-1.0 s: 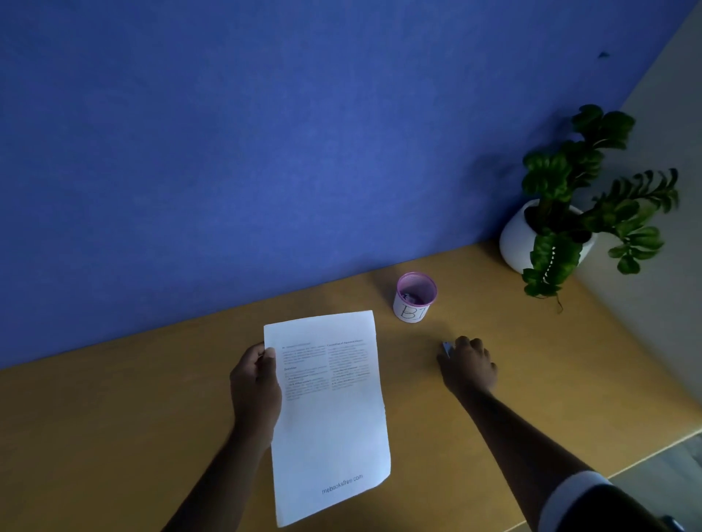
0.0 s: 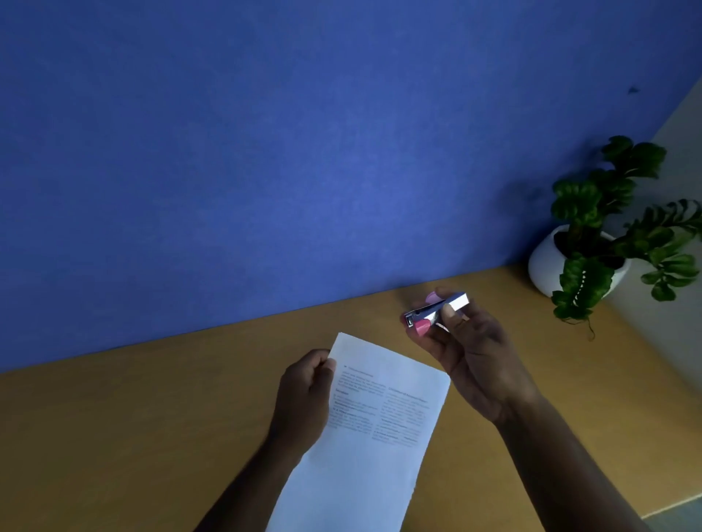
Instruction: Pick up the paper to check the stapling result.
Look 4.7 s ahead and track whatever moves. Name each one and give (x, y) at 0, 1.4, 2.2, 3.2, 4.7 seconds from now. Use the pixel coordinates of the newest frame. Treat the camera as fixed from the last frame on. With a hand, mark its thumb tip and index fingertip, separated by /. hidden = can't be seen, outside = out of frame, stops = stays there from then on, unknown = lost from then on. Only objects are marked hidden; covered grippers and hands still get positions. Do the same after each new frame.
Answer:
white printed paper sheets: (362, 439) (362, 469) (355, 464) (355, 423) (338, 345)
small silver and pink stapler: (437, 313) (393, 353) (392, 344) (454, 330) (468, 383)
left hand: (327, 359)/(342, 367) (343, 375)/(354, 392) (346, 371)/(359, 376) (327, 365)/(337, 385) (272, 300)/(287, 301)
right hand: (445, 307)/(426, 298) (392, 357)/(388, 331) (390, 351)/(388, 338) (448, 331)/(458, 333) (411, 355)/(390, 353)

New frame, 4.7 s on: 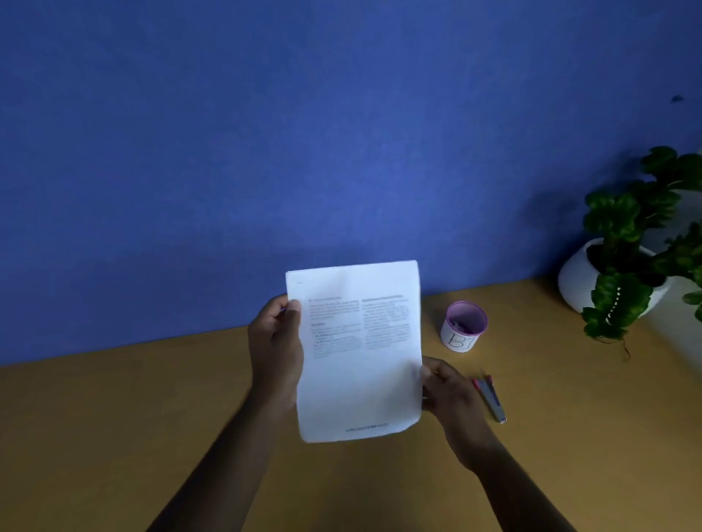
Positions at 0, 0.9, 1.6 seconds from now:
white printed paper sheets: (356, 351) (371, 365) (375, 366)
left hand: (295, 304)/(309, 305) (333, 403)/(338, 386) (344, 398)/(346, 393)
right hand: (430, 365)/(409, 363) (420, 376)/(412, 374) (403, 368)/(418, 366)

